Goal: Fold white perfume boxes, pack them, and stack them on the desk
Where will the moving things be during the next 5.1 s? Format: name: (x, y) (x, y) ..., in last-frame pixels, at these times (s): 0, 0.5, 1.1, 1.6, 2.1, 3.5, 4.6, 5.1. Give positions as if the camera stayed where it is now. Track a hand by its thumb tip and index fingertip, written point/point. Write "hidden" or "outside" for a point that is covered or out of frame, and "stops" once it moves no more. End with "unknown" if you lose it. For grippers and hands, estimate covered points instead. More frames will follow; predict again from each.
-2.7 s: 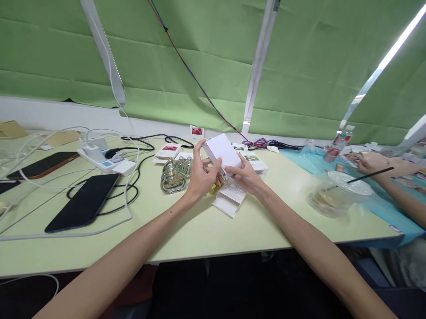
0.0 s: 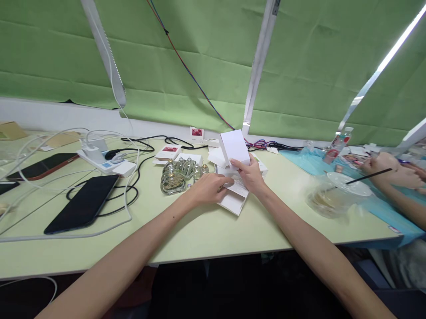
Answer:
plain white inner box: (234, 148) (237, 147) (249, 143) (252, 142) (245, 145) (230, 147) (220, 156) (219, 158)
white perfume carton with printed text: (234, 194) (234, 192) (234, 179) (225, 164) (220, 153) (195, 135) (190, 127) (191, 126)
left hand: (224, 188)/(232, 187) (222, 186)/(233, 184) (220, 176)/(229, 173) (213, 165)/(219, 158) (209, 155)/(210, 145) (205, 150)/(188, 134) (201, 151)/(191, 131) (203, 152)/(190, 129)
right hand: (232, 160)/(239, 150) (234, 158)/(242, 149) (242, 154)/(257, 148) (244, 153)/(260, 148) (238, 156)/(253, 149) (227, 165)/(241, 150) (222, 173)/(227, 157) (221, 178)/(225, 160)

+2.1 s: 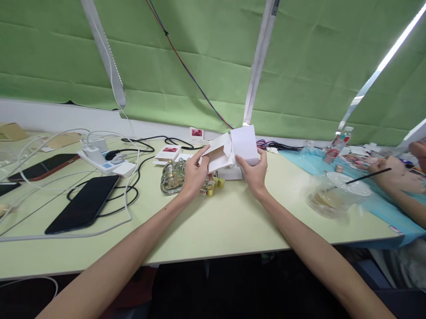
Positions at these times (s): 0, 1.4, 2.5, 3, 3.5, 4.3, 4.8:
plain white inner box: (244, 145) (230, 148) (220, 157) (218, 158) (220, 158) stops
white perfume carton with printed text: (219, 153) (195, 136) (190, 128) (191, 127) (193, 128) (196, 127) (201, 129)
left hand: (209, 155)/(210, 146) (205, 151)/(188, 134) (201, 152)/(191, 132) (203, 153)/(190, 130) (201, 155)/(192, 132) (209, 155)/(195, 133) (210, 155)/(200, 135)
right hand: (238, 156)/(253, 149) (227, 165)/(240, 150) (222, 173)/(227, 158) (221, 178)/(224, 160) (222, 174)/(225, 159) stops

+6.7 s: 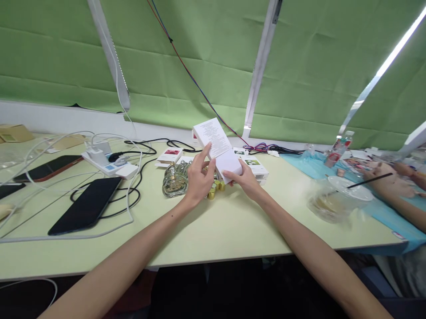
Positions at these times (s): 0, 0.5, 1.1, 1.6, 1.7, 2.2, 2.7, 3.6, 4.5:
white perfume carton with printed text: (212, 139) (213, 139) (215, 141) (219, 143) stops
left hand: (216, 160)/(211, 144) (216, 161)/(211, 144) (218, 162)/(213, 146) (220, 164)/(216, 148) stops

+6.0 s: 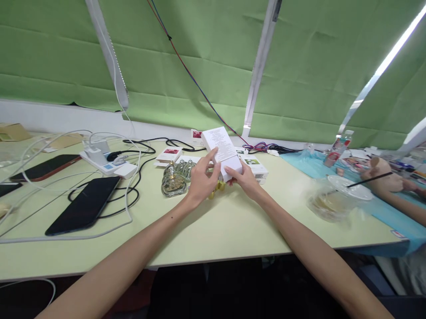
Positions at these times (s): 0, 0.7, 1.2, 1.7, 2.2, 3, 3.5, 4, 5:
right hand: (225, 167)/(226, 162) (225, 168)/(226, 163) (225, 168)/(226, 164) (225, 168)/(226, 164) (225, 167)/(227, 163) (227, 166)/(227, 162) (227, 165)/(228, 163) (231, 162)/(236, 155) (235, 167)/(237, 156)

